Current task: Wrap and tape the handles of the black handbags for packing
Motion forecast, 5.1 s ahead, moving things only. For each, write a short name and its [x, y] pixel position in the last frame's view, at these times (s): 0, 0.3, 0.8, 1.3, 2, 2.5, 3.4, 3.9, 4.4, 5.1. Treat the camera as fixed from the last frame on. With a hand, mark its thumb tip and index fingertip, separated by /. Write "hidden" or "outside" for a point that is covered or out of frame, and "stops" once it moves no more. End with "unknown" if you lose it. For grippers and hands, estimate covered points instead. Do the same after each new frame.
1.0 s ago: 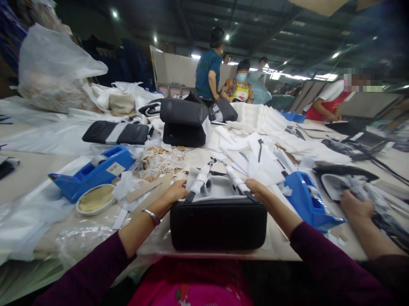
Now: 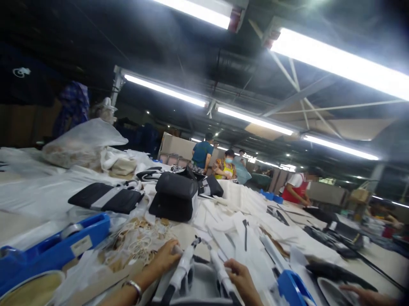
black handbag with white-wrapped handles: [199, 287] [200, 272] outside outside outside outside outside outside outside outside
left hand: [180, 256]/[180, 253] [183, 256]/[180, 254] [159, 280]/[162, 282] outside/[165, 296] outside/[168, 294] outside/[165, 300] outside/[164, 305] outside/[146, 298] outside unknown
right hand: [227, 275]/[225, 274] [223, 267]/[224, 275] [251, 300]/[244, 291] outside/[238, 298] [241, 290]/[244, 302] outside/[240, 305] outside outside outside outside

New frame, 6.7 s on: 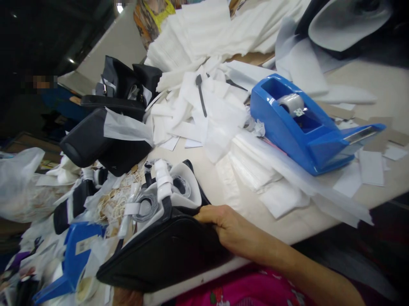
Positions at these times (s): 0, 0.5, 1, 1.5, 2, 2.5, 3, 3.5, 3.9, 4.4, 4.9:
black handbag with white-wrapped handles: [167, 241] [159, 235] [166, 245] [163, 244] [154, 244] [127, 275] [141, 271] [152, 265] [152, 257] [164, 251] [171, 245]
right hand: [207, 229]/[189, 238] [196, 213]/[182, 222] [195, 223]/[185, 206] [201, 203]/[196, 211] [197, 200]/[197, 210] [169, 258]/[176, 213] [170, 264]/[181, 222] [181, 247]/[194, 214] [172, 231]/[190, 217] [179, 219]/[195, 204] [165, 206]/[174, 183]

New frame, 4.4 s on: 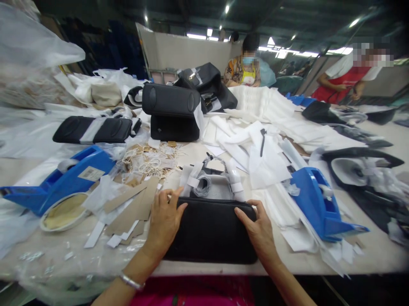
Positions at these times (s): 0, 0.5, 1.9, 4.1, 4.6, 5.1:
long white packing strip: hidden hidden hidden [292, 143] [322, 121] [305, 164]
left hand: [185, 202]/[187, 191] [209, 215]/[224, 201] [211, 209]/[216, 200] unknown
right hand: [238, 208]/[246, 205] [231, 192]/[242, 182] [224, 185]/[220, 182] [273, 129]/[277, 129] [292, 124]/[292, 123] [361, 181]/[348, 183]

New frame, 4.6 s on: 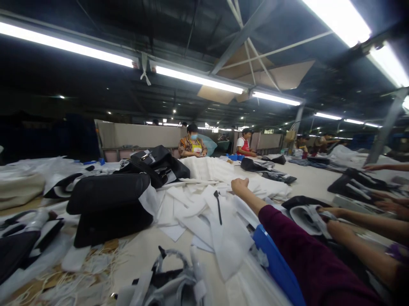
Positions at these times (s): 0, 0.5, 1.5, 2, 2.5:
long white packing strip: [251, 184] [255, 235] hidden hidden hidden
right hand: [234, 190]/[234, 188] [296, 243]/[291, 247] unknown

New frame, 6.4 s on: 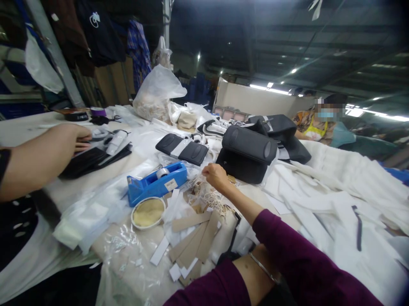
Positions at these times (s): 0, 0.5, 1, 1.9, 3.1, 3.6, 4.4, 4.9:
black handbag with white-wrapped handles: hidden hidden [250, 259] outside outside outside outside outside
white hang tag with string: [195, 173] [205, 165] [236, 162] [312, 237] [317, 239] [318, 244] [326, 244] [315, 232]
right hand: [207, 175]/[203, 176] [212, 158]/[212, 160] [272, 133]/[273, 138] [300, 239]/[296, 237] [311, 232]/[300, 227] [312, 232]/[301, 229] [323, 234]/[322, 240] [321, 229]/[331, 234]

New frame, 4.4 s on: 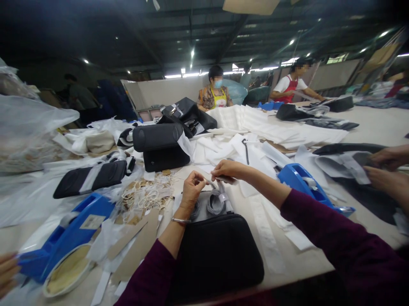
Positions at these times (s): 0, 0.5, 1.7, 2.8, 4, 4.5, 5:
black handbag with white-wrapped handles: [217, 251] [216, 250] [216, 250] [219, 243] hidden [206, 193] [225, 228]
left hand: [207, 181]/[203, 180] [201, 179]/[197, 172] [206, 180]/[206, 184] [209, 188]/[219, 183] unknown
right hand: [211, 176]/[213, 180] [208, 174]/[214, 173] [212, 189]/[205, 179] [227, 169]/[229, 170] unknown

